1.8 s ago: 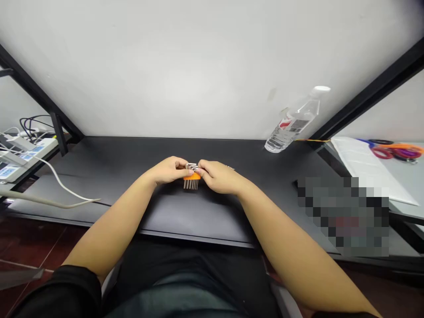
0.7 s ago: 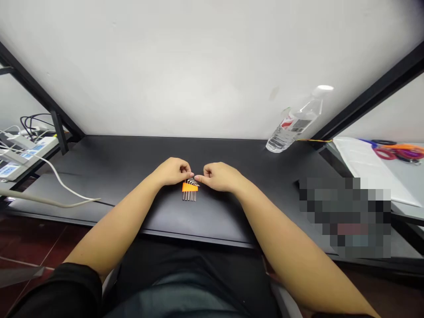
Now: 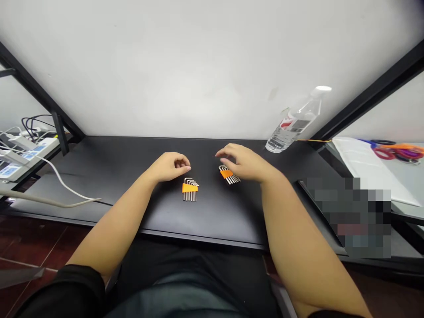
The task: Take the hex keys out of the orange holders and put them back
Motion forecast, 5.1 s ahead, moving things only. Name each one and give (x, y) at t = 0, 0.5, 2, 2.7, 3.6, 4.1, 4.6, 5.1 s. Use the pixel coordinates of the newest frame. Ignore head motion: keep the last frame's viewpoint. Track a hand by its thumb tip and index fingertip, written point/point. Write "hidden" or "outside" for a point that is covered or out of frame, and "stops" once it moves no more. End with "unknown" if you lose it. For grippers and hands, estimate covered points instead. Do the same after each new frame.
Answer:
orange hex key holder: (190, 188) (189, 182) (185, 178) stops
orange hex key holder: (227, 174) (212, 179) (206, 182) (207, 173) (199, 167) (200, 165) (201, 174) (201, 215)
set of silver hex keys: (190, 190) (188, 184) (180, 183) stops
set of silver hex keys: (229, 176) (212, 182) (202, 184) (205, 176) (204, 173) (204, 173) (210, 165) (207, 176)
left hand: (189, 168)/(189, 167) (193, 184)/(192, 175) (195, 171)/(194, 157) (209, 170)/(209, 175) (202, 165)/(202, 169) (203, 163)/(202, 167) (203, 171)/(202, 175) (204, 218)/(206, 212)
right hand: (221, 160)/(215, 158) (210, 181)/(210, 172) (209, 178)/(208, 174) (207, 163)/(210, 172) (211, 163)/(218, 167) (205, 159)/(213, 168) (218, 152)/(226, 165) (213, 171)/(219, 181)

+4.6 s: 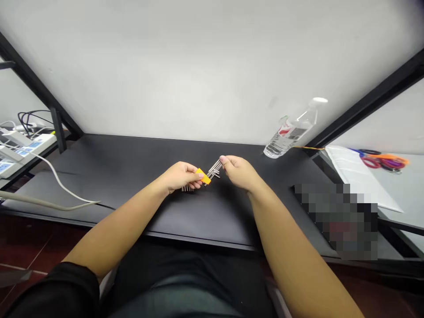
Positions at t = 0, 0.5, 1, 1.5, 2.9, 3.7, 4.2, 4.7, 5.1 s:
orange hex key holder: (188, 180) (188, 180) (188, 180) (187, 180) (187, 170) (182, 156) (181, 155) (186, 160) (187, 159)
orange hex key holder: (203, 177) (204, 217) (205, 213) stops
set of silver hex keys: (188, 188) (188, 188) (188, 188) (184, 182) (190, 170) (201, 162) (184, 182) stops
set of silver hex keys: (215, 169) (210, 179) (209, 177) (215, 176) hidden hidden (221, 172) stops
left hand: (206, 174)/(205, 177) (207, 221)/(208, 214) (211, 210)/(214, 200) (189, 172)/(178, 166) (193, 173)/(191, 173) (186, 157)/(186, 159) (185, 155)/(185, 156) (191, 161)/(190, 163) (194, 159)/(192, 160)
right hand: (221, 156)/(228, 168) (215, 174)/(219, 184) (217, 184)/(212, 168) (221, 174)/(210, 164) (191, 168)/(190, 171) (206, 150)/(207, 163) (185, 171)/(192, 173) (194, 157)/(194, 164) (194, 158)/(196, 168)

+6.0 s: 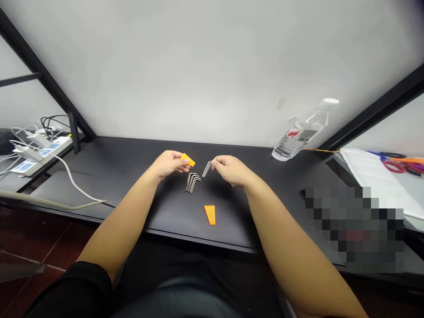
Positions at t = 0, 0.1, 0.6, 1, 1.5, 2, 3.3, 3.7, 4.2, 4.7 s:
orange hex key holder: (188, 160) (187, 159) (188, 160) (184, 158) (182, 157) (182, 157) hidden hidden (181, 195) (181, 195)
orange hex key holder: (210, 215) (210, 215) (210, 215) (210, 215) (210, 215) (210, 215) (224, 199) (212, 185) (184, 148) (204, 167)
set of silver hex keys: (192, 182) (192, 182) (193, 183) (192, 180) (190, 175) (187, 174) (194, 171) stops
left hand: (192, 160)/(192, 162) (191, 159)/(191, 161) (191, 160)/(191, 162) (189, 158)/(189, 160) (186, 156)/(186, 159) (186, 157)/(186, 159) (225, 208)/(228, 195) (216, 188)/(217, 185) (189, 148)/(188, 147) (208, 170)/(209, 168)
right hand: (213, 161)/(213, 169) (205, 172)/(207, 181) (198, 176)/(207, 185) (181, 183)/(199, 189) (197, 181)/(198, 177) (191, 179)/(191, 173) (227, 179)/(240, 181) (233, 182)/(236, 178) (230, 172)/(233, 173) (219, 162)/(219, 161)

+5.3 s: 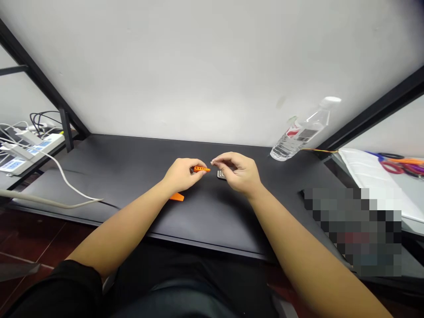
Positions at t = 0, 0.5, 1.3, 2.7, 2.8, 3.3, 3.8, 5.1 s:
right hand: (217, 162)/(213, 161) (215, 165)/(208, 157) (226, 181)/(233, 180) (213, 166)/(215, 167) (214, 167)/(214, 164) (216, 175)/(206, 168) (212, 176)/(210, 178) (220, 164)/(218, 163)

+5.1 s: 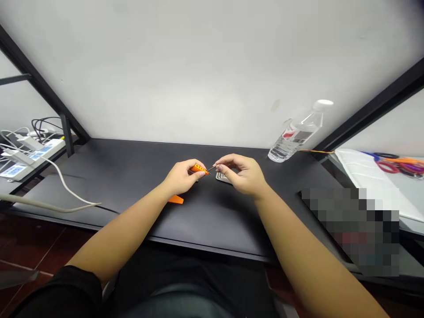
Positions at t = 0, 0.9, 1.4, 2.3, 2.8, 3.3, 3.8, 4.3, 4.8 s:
right hand: (218, 166)/(215, 165) (215, 171)/(212, 169) (215, 166)/(213, 169) (229, 184)/(234, 176) (230, 184)/(235, 184) (216, 169)/(215, 169) (212, 169)/(208, 169) (210, 177)/(209, 180) (225, 186)/(232, 184)

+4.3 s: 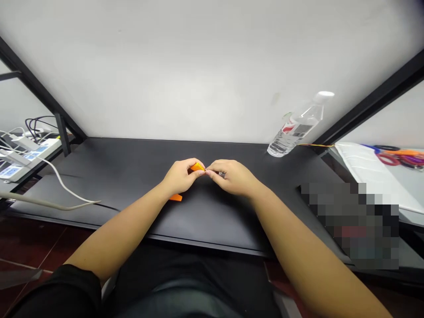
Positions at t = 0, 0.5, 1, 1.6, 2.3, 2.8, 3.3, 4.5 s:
right hand: (209, 173)/(208, 176) (224, 182)/(231, 180) (217, 163)/(216, 162) (214, 167)/(215, 168) (224, 181)/(230, 180) (212, 166)/(211, 164) (213, 165)/(210, 166) (202, 174)/(205, 169)

